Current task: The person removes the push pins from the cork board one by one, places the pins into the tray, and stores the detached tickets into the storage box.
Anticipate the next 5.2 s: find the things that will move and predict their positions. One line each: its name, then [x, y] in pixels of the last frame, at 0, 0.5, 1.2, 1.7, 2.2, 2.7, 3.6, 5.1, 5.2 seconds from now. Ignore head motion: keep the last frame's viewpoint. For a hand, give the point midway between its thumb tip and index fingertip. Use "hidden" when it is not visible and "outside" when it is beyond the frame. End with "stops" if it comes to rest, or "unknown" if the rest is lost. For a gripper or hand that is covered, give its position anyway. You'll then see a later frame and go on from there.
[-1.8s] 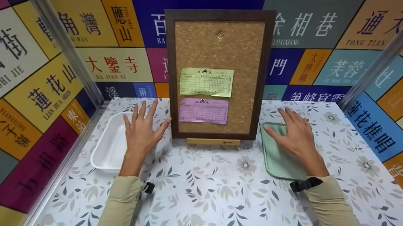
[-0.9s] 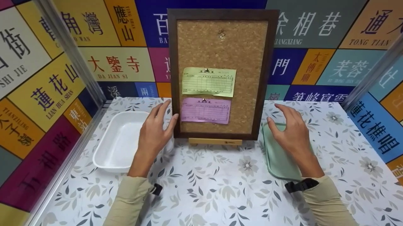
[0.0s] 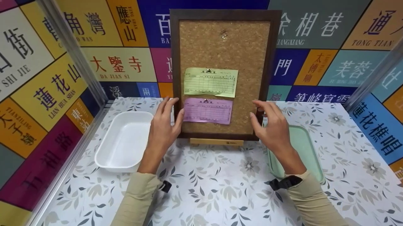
right hand: [256, 105] [241, 106] [227, 105] [219, 105] [212, 104] [209, 103] stops

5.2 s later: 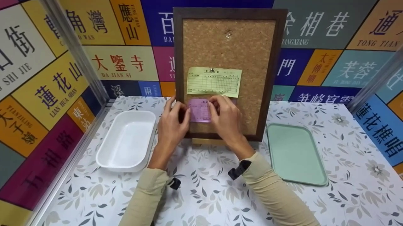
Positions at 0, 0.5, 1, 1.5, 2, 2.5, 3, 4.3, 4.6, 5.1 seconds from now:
pink paper ticket: [207, 110] [206, 111] [208, 111] [210, 111] [204, 112] [198, 113] [196, 112] [178, 116] [163, 120] [148, 124]
small metal push pin: [208, 100] [208, 101] [210, 103] [219, 105] [234, 106] [247, 109] [261, 112] [284, 118] stops
left hand: [192, 107] [191, 108] [191, 107] [189, 106] [185, 104] [179, 103] [177, 102] [164, 96] [156, 95] [144, 98]
right hand: [213, 99] [213, 100] [214, 103] [224, 104] [240, 104] [252, 108] [266, 111] [288, 115] [291, 114] [292, 115]

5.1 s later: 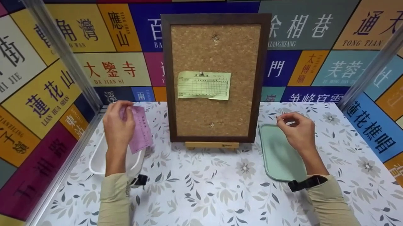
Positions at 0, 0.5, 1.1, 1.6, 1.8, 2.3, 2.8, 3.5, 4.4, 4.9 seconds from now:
pink paper ticket: [139, 129] [130, 135] [128, 147] [130, 151] [130, 150] [131, 151] [126, 152] stops
small metal push pin: [277, 118] [279, 123] [278, 128] [274, 133] stops
left hand: [135, 103] [127, 108] [133, 121] [134, 126] [134, 127] [134, 130] [131, 128] [132, 112] [165, 101] [179, 96]
right hand: [282, 115] [283, 121] [282, 125] [279, 132] [278, 134] [279, 136] [281, 137] [282, 128] [271, 108] [253, 99]

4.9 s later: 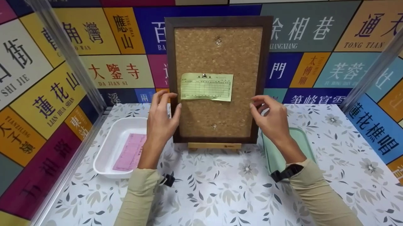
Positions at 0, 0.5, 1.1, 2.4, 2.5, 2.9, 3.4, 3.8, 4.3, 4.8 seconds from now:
left hand: [182, 98] [188, 96] [190, 96] [194, 93] [194, 93] [192, 95] [191, 96] [190, 96] [189, 94] [187, 93]
right hand: [255, 100] [236, 93] [227, 89] [211, 81] [211, 80] [210, 76] [210, 74] [209, 75] [208, 76] [210, 79]

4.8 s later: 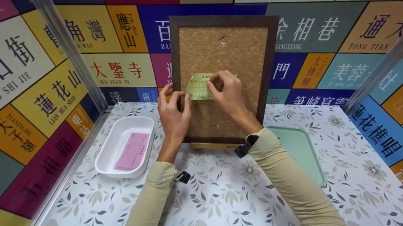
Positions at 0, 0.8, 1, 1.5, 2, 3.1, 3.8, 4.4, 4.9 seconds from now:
yellow-green paper ticket: [207, 87] [201, 88] [197, 89] [187, 93] [178, 108] [137, 133] [137, 144] [137, 149] [137, 150]
small metal push pin: [209, 80] [226, 84] [233, 87] [256, 101] [277, 119] [287, 136] [286, 143] [284, 145] [283, 145]
left hand: [191, 92] [182, 95] [178, 97] [168, 100] [157, 103] [132, 111] [136, 121] [137, 128] [137, 130]
right hand: [214, 79] [232, 83] [237, 86] [260, 102] [281, 118] [291, 134] [290, 141] [288, 143] [288, 144]

